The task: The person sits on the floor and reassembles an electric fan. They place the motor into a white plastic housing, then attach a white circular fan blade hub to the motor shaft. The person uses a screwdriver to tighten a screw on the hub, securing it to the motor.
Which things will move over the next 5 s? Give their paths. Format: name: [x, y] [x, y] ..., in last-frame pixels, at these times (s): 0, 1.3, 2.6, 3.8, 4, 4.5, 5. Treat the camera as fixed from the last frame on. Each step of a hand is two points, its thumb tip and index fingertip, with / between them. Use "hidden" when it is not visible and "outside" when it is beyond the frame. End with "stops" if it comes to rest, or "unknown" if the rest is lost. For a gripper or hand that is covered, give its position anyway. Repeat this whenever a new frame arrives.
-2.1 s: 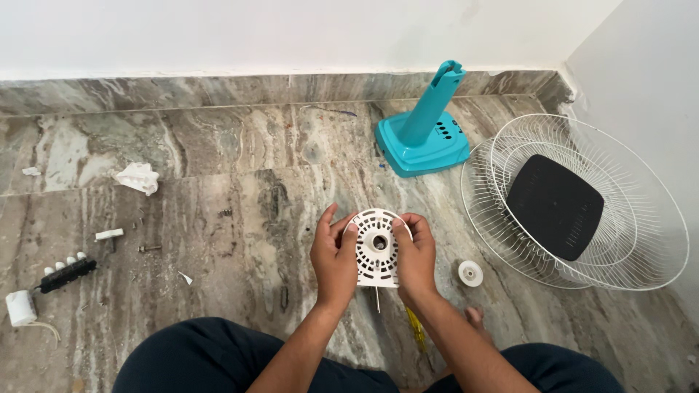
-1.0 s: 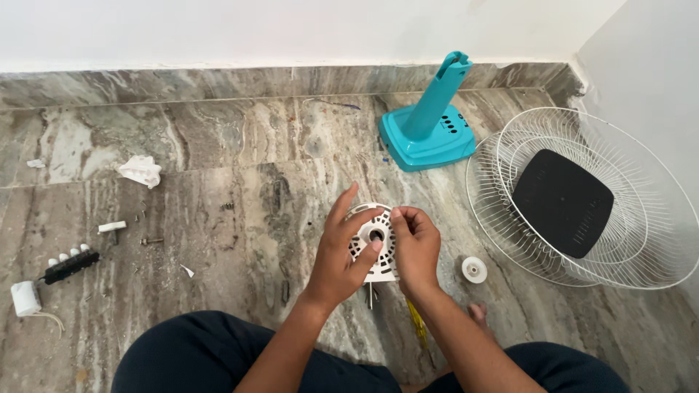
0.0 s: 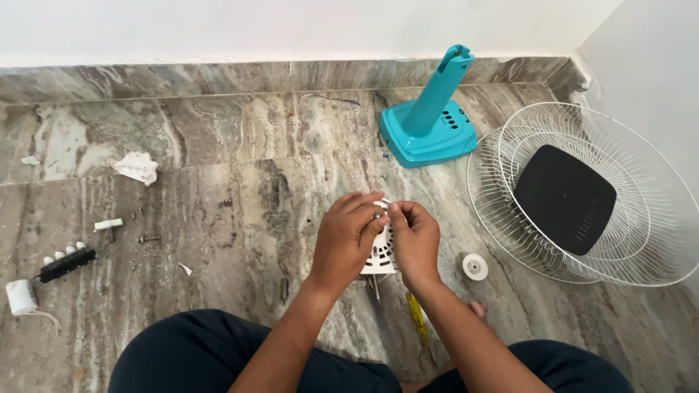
left hand: [387, 218]/[384, 211] [386, 226]/[346, 188] [348, 215]/[349, 217] [368, 253]/[353, 196] [380, 252]/[352, 198] [380, 224]/[347, 181] [369, 223]/[364, 216]
right hand: [393, 206]/[387, 209] [391, 216]/[385, 206] [389, 218]/[378, 214] [402, 205]/[391, 197] [405, 202]/[406, 202] [399, 248]/[397, 222] [392, 225]/[382, 215]

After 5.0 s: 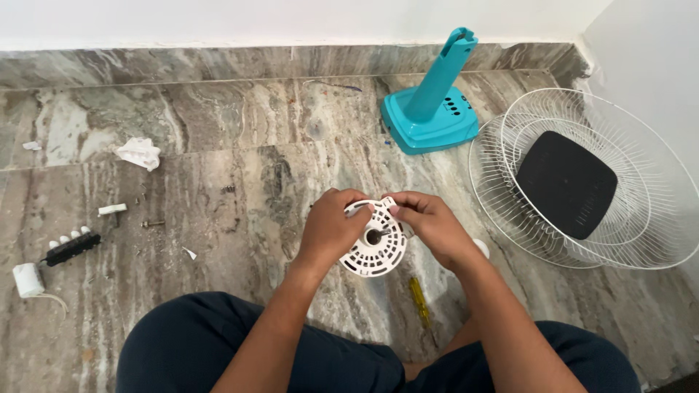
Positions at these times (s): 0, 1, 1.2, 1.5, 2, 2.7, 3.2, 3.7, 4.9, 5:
white fan motor housing with vented cover: [374, 238] [372, 238] [372, 238] [369, 237] [354, 239] [357, 251] [357, 249] stops
left hand: [370, 208]/[365, 201] [371, 210]/[358, 203] [369, 210]/[357, 205] [359, 209]/[341, 205] [349, 203]/[346, 199] [342, 210]/[345, 212] [340, 208]/[348, 206] [341, 209]/[346, 204] stops
right hand: [393, 211]/[383, 201] [382, 204]/[375, 201] [379, 203]/[374, 200] [393, 192]/[389, 187] [371, 227]/[365, 221] [367, 224]/[361, 221] [365, 223]/[359, 222] [365, 221]/[360, 220] stops

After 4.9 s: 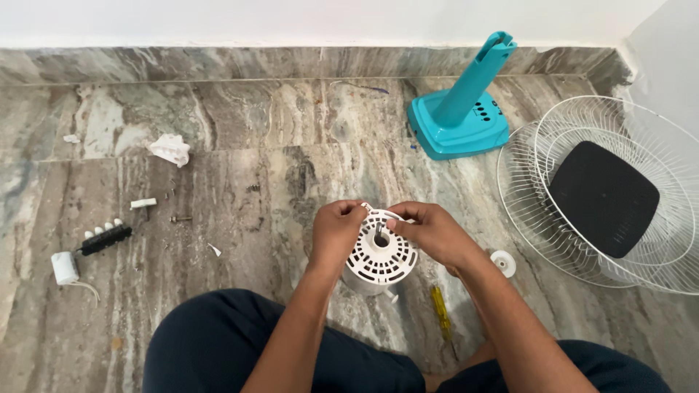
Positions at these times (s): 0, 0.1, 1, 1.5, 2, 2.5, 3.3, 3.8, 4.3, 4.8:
white fan motor housing with vented cover: [381, 249] [383, 249] [386, 250] [390, 244] [389, 229] [393, 226] stops
left hand: [364, 209]/[369, 209] [365, 207]/[366, 205] [373, 239]/[360, 226] [375, 217]/[383, 205] [363, 210]/[374, 198] [387, 238]/[372, 200] [371, 260]/[342, 218] [364, 260]/[341, 225] [353, 258]/[339, 234] [352, 260]/[342, 237]
right hand: [388, 224]/[382, 222] [390, 221]/[384, 219] [409, 226]/[409, 228] [407, 268]/[403, 225] [414, 238]/[412, 207] [426, 231]/[427, 211] [434, 295]/[436, 272] [479, 301]/[483, 278] [456, 304]/[464, 278] [452, 314]/[459, 290]

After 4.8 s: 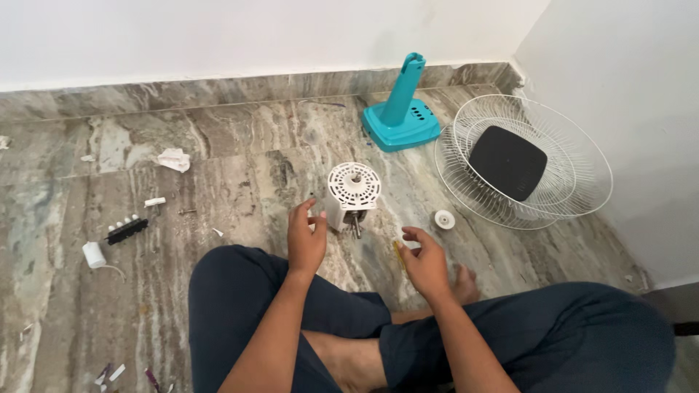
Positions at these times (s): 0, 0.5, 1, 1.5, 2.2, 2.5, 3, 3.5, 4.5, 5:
left hand: [323, 215]/[315, 201] [326, 212]/[317, 197] [283, 157]/[274, 142] [204, 145]/[196, 134] [320, 160]/[315, 148] [352, 199]/[343, 172] [341, 214]/[332, 183] [336, 216]/[324, 186] [358, 176]/[361, 163] [361, 179]/[349, 162]
right hand: [400, 245]/[404, 230] [399, 248]/[401, 233] [368, 153]/[370, 135] [272, 132]/[271, 116] [367, 152]/[365, 135] [400, 203]/[401, 187] [388, 222]/[389, 207] [390, 230]/[391, 215] [374, 210]/[380, 187] [363, 213]/[374, 197]

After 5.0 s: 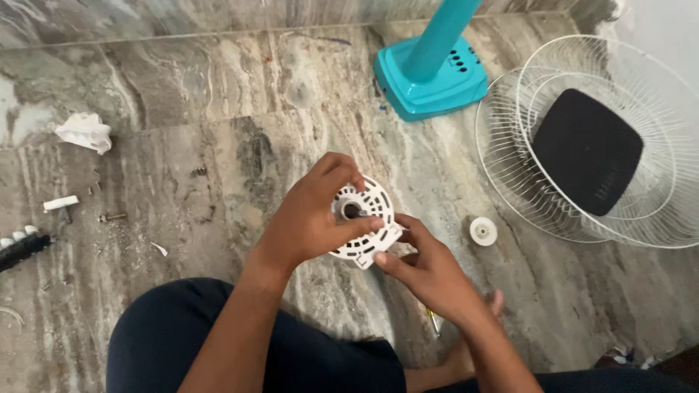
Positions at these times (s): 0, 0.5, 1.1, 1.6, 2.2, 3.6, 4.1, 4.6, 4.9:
white fan motor housing with vented cover: [362, 222] [370, 230] [368, 227] [368, 227] [373, 215] [379, 209] [374, 208] stops
left hand: [380, 226]/[362, 188] [372, 236]/[377, 224] [374, 219]/[376, 211] [374, 219]/[374, 211] [379, 204]/[374, 199] [381, 204]/[381, 199] [378, 194]/[385, 193] [381, 196]/[376, 200] [381, 195]/[376, 200]
right hand: [378, 258]/[393, 218] [386, 242]/[382, 239] [379, 266]/[383, 227] [379, 268]/[384, 223] [392, 248]/[405, 210] [397, 246]/[416, 202] [393, 245]/[415, 198] stops

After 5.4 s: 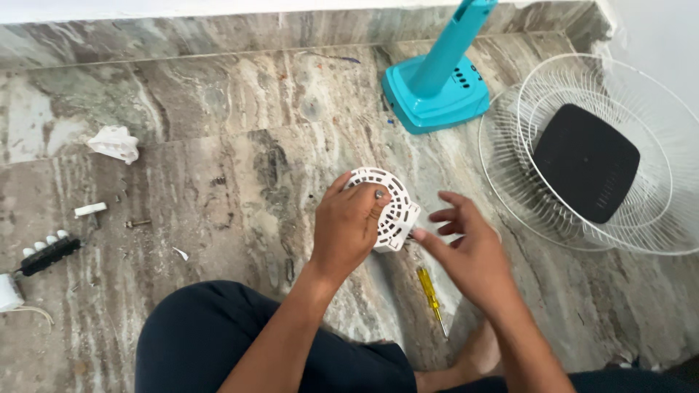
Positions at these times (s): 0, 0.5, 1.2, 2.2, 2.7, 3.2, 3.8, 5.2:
white fan motor housing with vented cover: [379, 210] [375, 198] [363, 195] [369, 200] stops
left hand: [386, 194]/[385, 199] [385, 188]/[375, 194] [398, 179]/[391, 184] [379, 186]/[376, 188] [385, 186]/[379, 187] [380, 186]/[378, 188] [375, 199]/[379, 166] [375, 188]/[377, 193]
right hand: [415, 233]/[440, 192] [211, 168]/[209, 152] [237, 178]/[238, 176] [425, 203]/[423, 213] [407, 202]/[412, 215] [402, 211]/[408, 216] stops

